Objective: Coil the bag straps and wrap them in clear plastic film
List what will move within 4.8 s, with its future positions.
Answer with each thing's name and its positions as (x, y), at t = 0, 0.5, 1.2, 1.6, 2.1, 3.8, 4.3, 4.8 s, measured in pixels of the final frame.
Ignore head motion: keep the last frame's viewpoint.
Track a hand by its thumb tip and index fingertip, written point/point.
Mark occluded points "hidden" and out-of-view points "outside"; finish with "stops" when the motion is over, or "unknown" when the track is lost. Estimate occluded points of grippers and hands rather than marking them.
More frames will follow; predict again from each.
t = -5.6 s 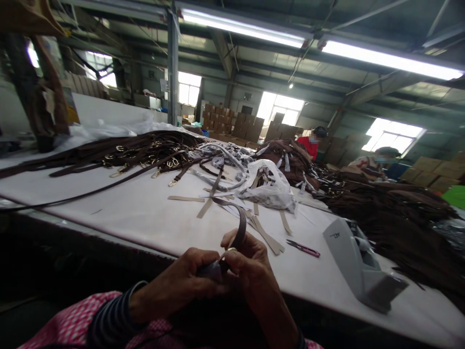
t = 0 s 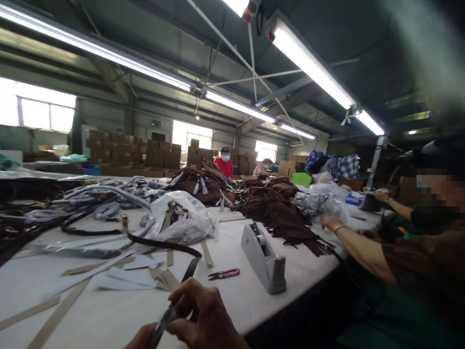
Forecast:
dark brown bag strap with gold clasps: (185, 251) (172, 248) (134, 239) (110, 195) (53, 110) (70, 136) (28, 45) (53, 25)
long clear plastic sleeve: (161, 325) outside outside outside hidden hidden outside outside
right hand: (164, 338)/(165, 307) (173, 313)/(181, 315) (89, 274)/(76, 287) (75, 201)/(67, 207) (77, 53)/(29, 63) (170, 84)/(155, 104) outside outside

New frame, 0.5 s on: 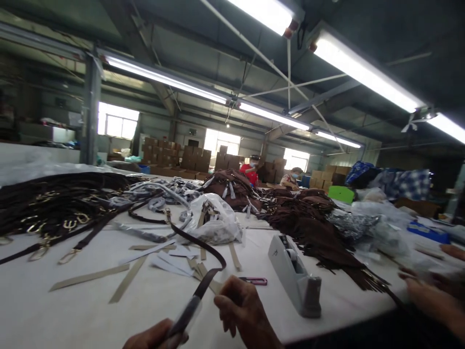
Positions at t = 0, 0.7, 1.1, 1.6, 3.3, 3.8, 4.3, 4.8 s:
dark brown bag strap with gold clasps: (213, 243) (194, 228) (183, 193) (163, 134) (170, 151) (166, 100) (174, 85) (166, 174)
long clear plastic sleeve: (178, 328) outside (94, 346) outside outside (106, 242) (112, 237) (146, 229)
right hand: (212, 301)/(217, 305) (173, 247)/(164, 255) (166, 195)/(160, 198) (177, 96)/(150, 104) (227, 108)/(214, 123) outside outside/(210, 36) (198, 3)/(162, 11)

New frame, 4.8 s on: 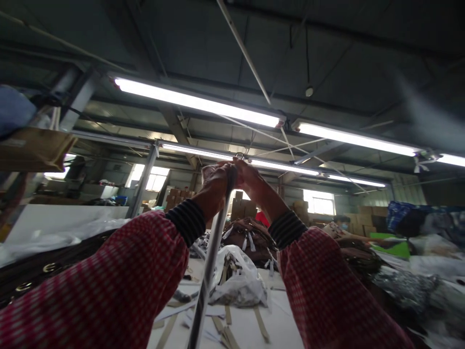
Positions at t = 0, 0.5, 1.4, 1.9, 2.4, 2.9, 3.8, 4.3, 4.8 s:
dark brown bag strap with gold clasps: (217, 233) (224, 249) (248, 294) (267, 283) (306, 290) (290, 343) outside outside outside
long clear plastic sleeve: (209, 267) (219, 277) (248, 294) (255, 274) (284, 274) (286, 328) outside outside outside
left hand: (234, 165)/(239, 166) (245, 187)/(240, 188) unknown
right hand: (232, 157)/(218, 161) (240, 192)/(229, 201) (282, 332)/(288, 333) outside outside outside (301, 317)/(297, 337) (318, 309)/(322, 337) (328, 313)/(331, 339)

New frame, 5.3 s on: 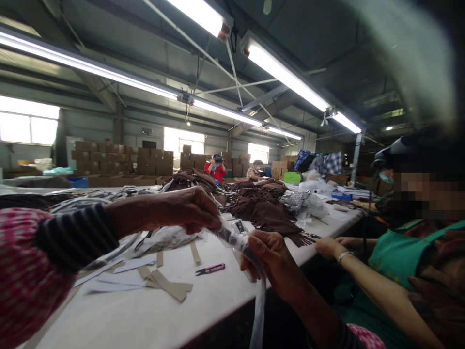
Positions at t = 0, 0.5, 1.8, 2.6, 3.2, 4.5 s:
dark brown bag strap with gold clasps: (260, 281) (256, 278) (254, 282) (240, 293) (237, 303) (260, 266)
long clear plastic sleeve: (260, 293) (256, 282) (254, 282) (240, 293) (237, 303) (260, 266)
left hand: (223, 228)/(215, 237) (231, 226)/(219, 234) (201, 253)/(191, 270) (181, 311)/(191, 316) (184, 257)/(171, 272) (228, 177)/(218, 182)
right hand: (247, 236)/(247, 258) (229, 221)/(234, 239) (234, 236)/(243, 250) (224, 245)/(227, 255) (220, 261)/(221, 268) (233, 192)/(233, 208)

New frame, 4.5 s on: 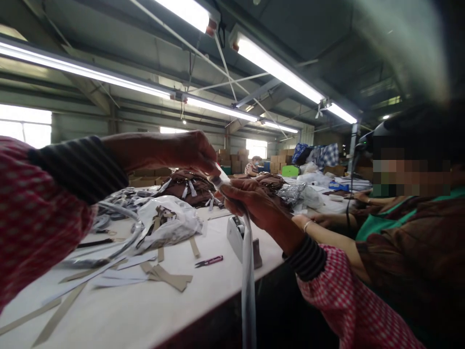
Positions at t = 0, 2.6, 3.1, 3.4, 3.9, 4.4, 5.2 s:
dark brown bag strap with gold clasps: (248, 252) (174, 194) (147, 240) (145, 251) (138, 255) (136, 257) (134, 258)
long clear plastic sleeve: (248, 252) (151, 203) (138, 246) (134, 265) (125, 271) (122, 273) (115, 273)
right hand: (221, 186)/(222, 201) (241, 143)/(234, 135) (153, 267)/(150, 291) (117, 283)/(123, 287) (112, 291)/(121, 294) (122, 300)/(129, 293) (205, 263)/(204, 264)

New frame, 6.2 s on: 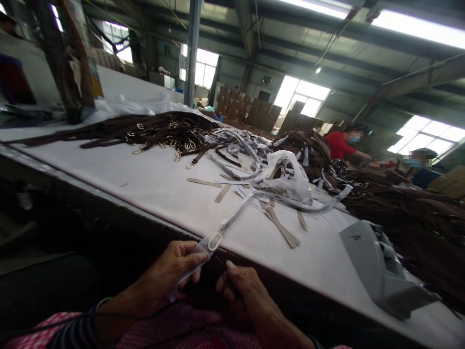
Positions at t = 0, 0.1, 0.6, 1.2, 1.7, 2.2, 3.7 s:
pink thread snips: (221, 262) (218, 259) (206, 258) (203, 261) (193, 256) stops
left hand: (212, 250)/(205, 265) (210, 251)/(202, 267) (207, 254)/(200, 271) (198, 252)/(195, 269) stops
right hand: (231, 254)/(220, 287) (225, 255)/(218, 286) (210, 250)/(212, 277) (206, 256)/(206, 283) (198, 246)/(199, 272) (197, 247)/(197, 272) (199, 252)/(193, 279)

